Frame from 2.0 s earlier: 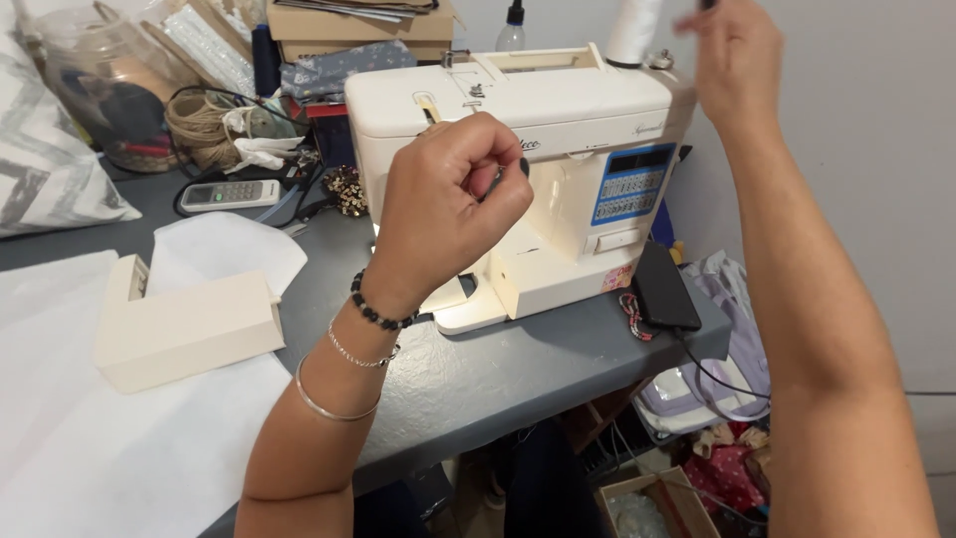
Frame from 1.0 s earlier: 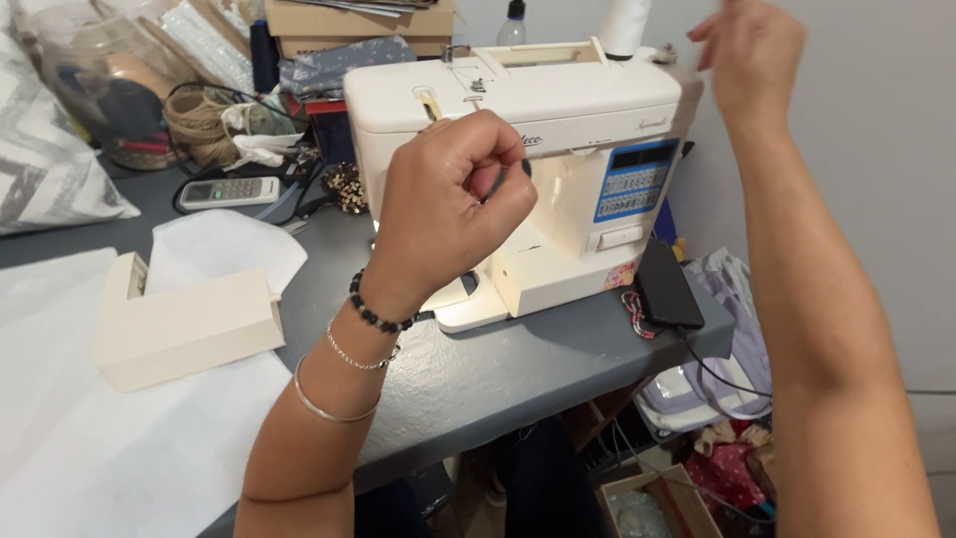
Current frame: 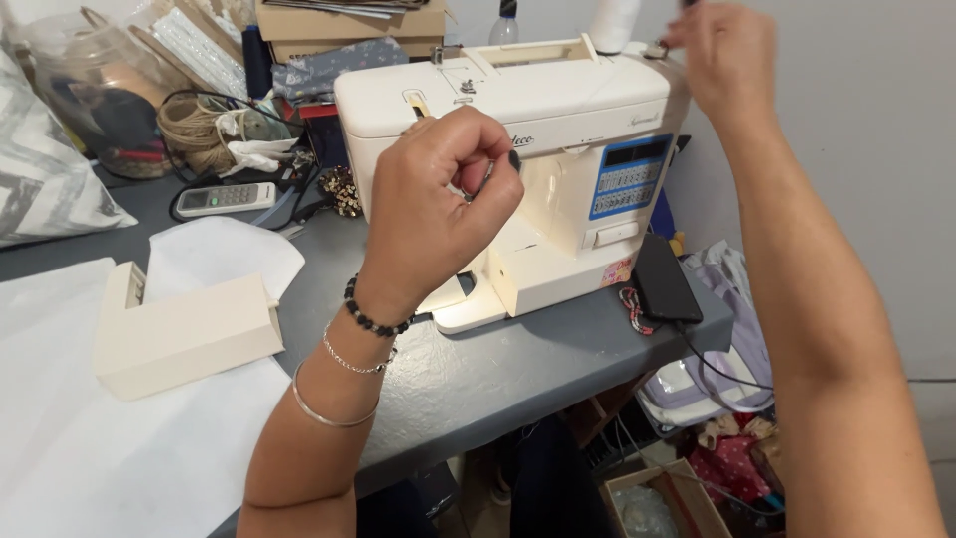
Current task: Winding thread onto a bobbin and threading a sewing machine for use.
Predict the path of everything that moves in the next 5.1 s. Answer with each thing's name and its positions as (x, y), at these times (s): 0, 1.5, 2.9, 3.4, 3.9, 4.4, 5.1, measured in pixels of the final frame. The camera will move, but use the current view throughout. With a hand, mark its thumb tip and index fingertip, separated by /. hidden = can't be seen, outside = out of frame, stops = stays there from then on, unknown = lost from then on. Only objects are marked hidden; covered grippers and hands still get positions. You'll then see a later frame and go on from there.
left hand: (500, 171)/(497, 178) (493, 166)/(492, 179) (491, 180)/(487, 189) (496, 184)/(488, 192) (496, 197)/(483, 203) (496, 197)/(486, 201) (496, 190)/(487, 195)
right hand: outside/(669, 36) outside/(660, 38) outside/(667, 35) outside/(671, 25) outside/(658, 36) outside/(682, 18) outside/(674, 39)

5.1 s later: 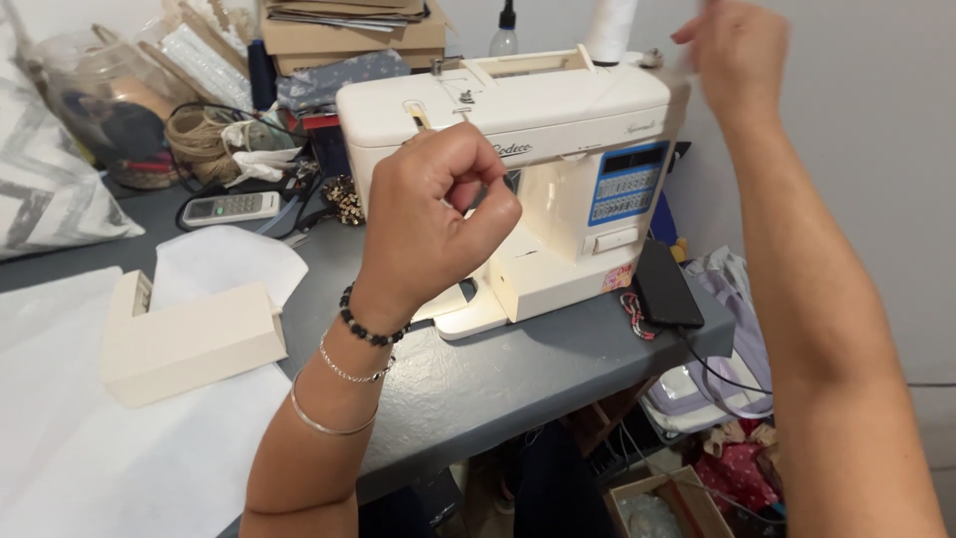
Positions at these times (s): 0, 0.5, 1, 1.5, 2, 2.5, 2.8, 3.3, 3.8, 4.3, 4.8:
left hand: (496, 197)/(487, 203) (495, 186)/(497, 192) (495, 187)/(500, 191) (495, 187)/(496, 191) (492, 185)/(497, 190) (499, 189)/(507, 184) (500, 187)/(509, 184) (500, 190)/(507, 185) (506, 190)/(509, 193) stops
right hand: outside/(671, 48) (709, 10)/(667, 43) (706, 9)/(668, 40) (706, 9)/(667, 41) (695, 14)/(665, 41) (687, 4)/(662, 37) (698, 1)/(662, 49) (687, 6)/(661, 35) (665, 21)/(646, 56) (660, 12)/(645, 50) (707, 11)/(672, 40)

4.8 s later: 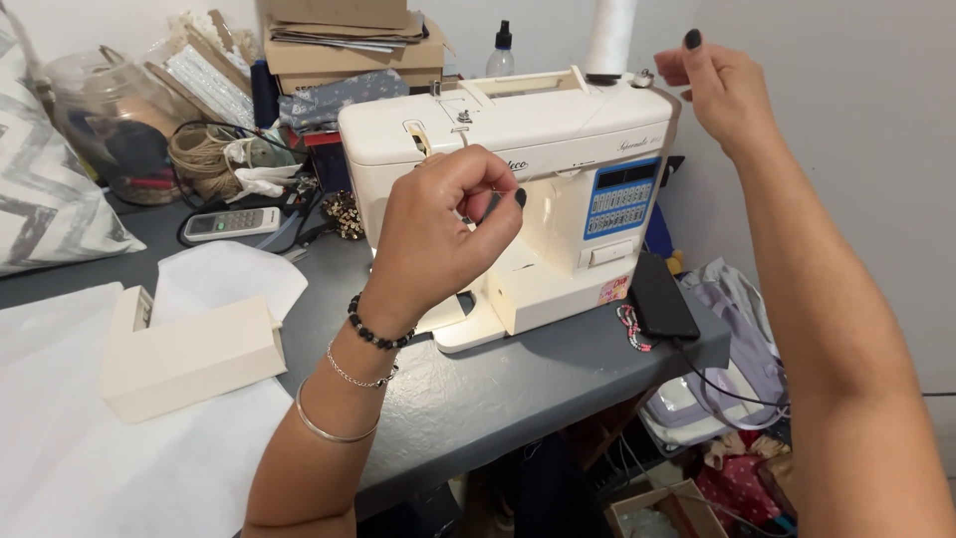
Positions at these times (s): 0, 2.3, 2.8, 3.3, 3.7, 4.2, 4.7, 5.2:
small bobbin with white thread: (641, 79) hidden hidden hidden (569, 484) (505, 510) (492, 524) (483, 516)
metal bobbin case: hidden (360, 386) (360, 386) (360, 386) (401, 439) (467, 524) (476, 521) (478, 511)
white sewing thread: (568, 173) hidden (479, 392) hidden hidden hidden hidden hidden

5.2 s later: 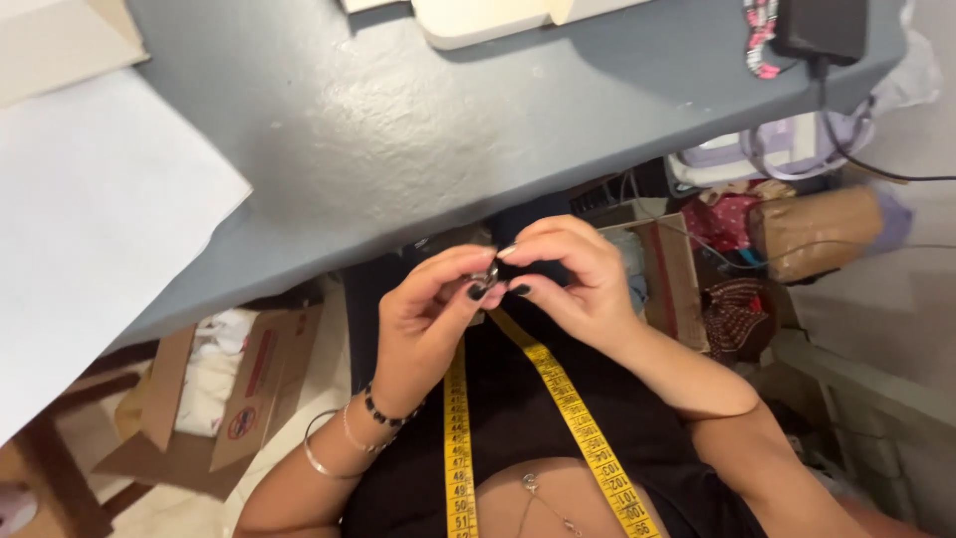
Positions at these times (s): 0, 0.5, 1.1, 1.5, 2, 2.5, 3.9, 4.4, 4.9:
metal bobbin case: (484, 275) (485, 277) (497, 285) (489, 291) (492, 294) (492, 293) hidden hidden outside
white sewing thread: hidden hidden hidden (510, 289) (511, 302) (519, 309) hidden hidden hidden
left hand: (481, 284)/(488, 253) (493, 290)/(486, 250) (502, 300)/(495, 265) (502, 292)/(493, 275) (504, 300)/(494, 282) (500, 298)/(491, 277) outside/(474, 494) outside outside
right hand: (505, 280)/(507, 253) (512, 288)/(502, 276) (494, 312)/(493, 222) (525, 292)/(517, 286) (560, 310)/(546, 315) (547, 302)/(542, 304) (769, 68)/outside (557, 286)/(550, 259) (555, 279)/(545, 249)

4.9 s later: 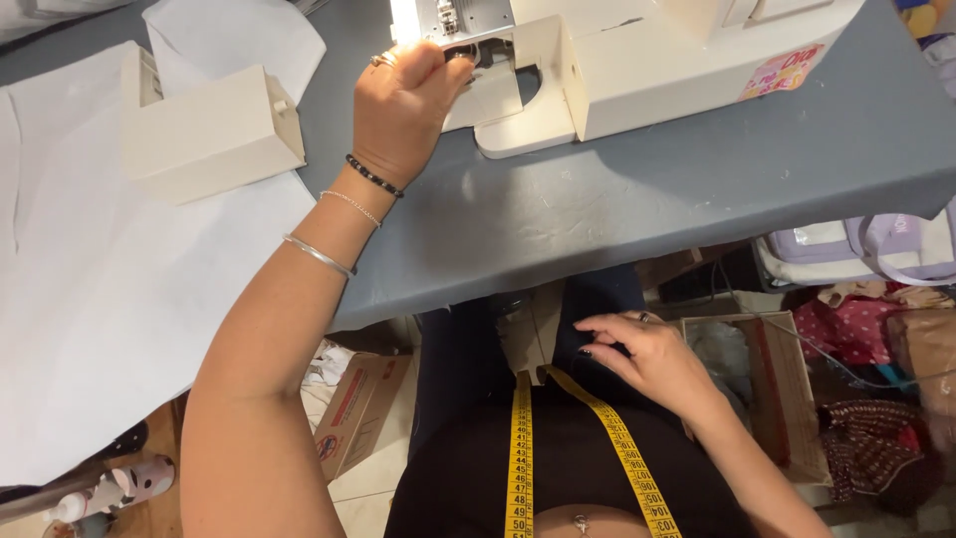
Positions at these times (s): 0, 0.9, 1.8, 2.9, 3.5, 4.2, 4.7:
metal bobbin case: (468, 55) (463, 62) (458, 61) (439, 74) stops
white sewing thread: hidden hidden hidden (449, 134) (463, 104) (435, 59) (451, 26)
left hand: (445, 62)/(449, 84) (448, 59)/(449, 72) (457, 51)/(429, 10) (484, 194)/(438, 200) (470, 141)/(448, 166) (386, 34)/(399, 80) (389, 20)/(419, 37)
right hand: (587, 355)/(579, 327) (584, 359)/(575, 334) (569, 358)/(560, 333) (588, 329)/(588, 323) (458, 70)/(454, 65) (580, 332)/(515, 297) (463, 31)/(460, 41)

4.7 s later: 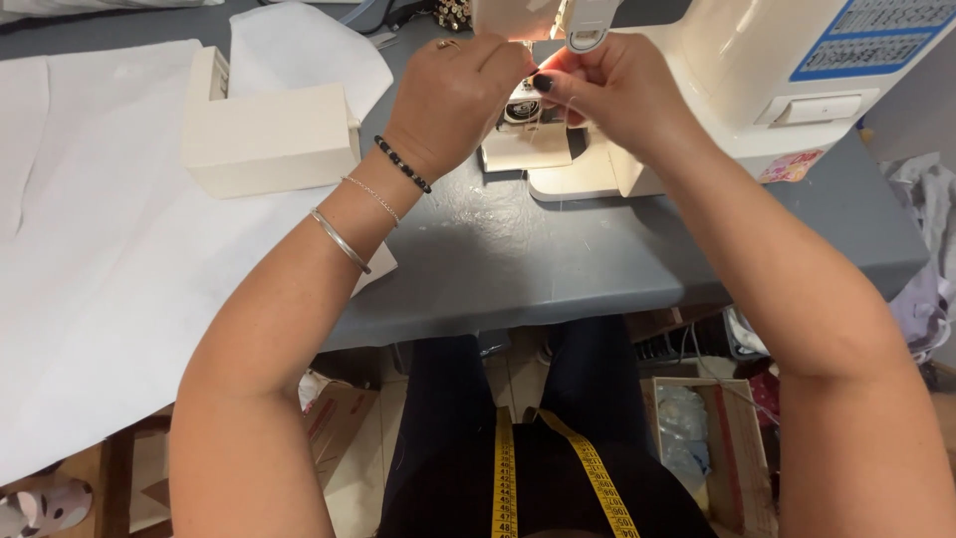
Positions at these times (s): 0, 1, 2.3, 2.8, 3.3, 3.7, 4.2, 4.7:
white sewing thread: (538, 73) (543, 112) (503, 51) (502, 49) (504, 53) (514, 58) stops
left hand: (489, 58)/(513, 76) (495, 104)/(534, 107) (494, 73)/(482, 113) (503, 73)/(485, 108) (503, 84)/(494, 110) (500, 82)/(496, 112) (508, 75)/(506, 102) (507, 74)/(503, 96)
right hand: (543, 79)/(538, 86) (546, 121)/(570, 142) unknown

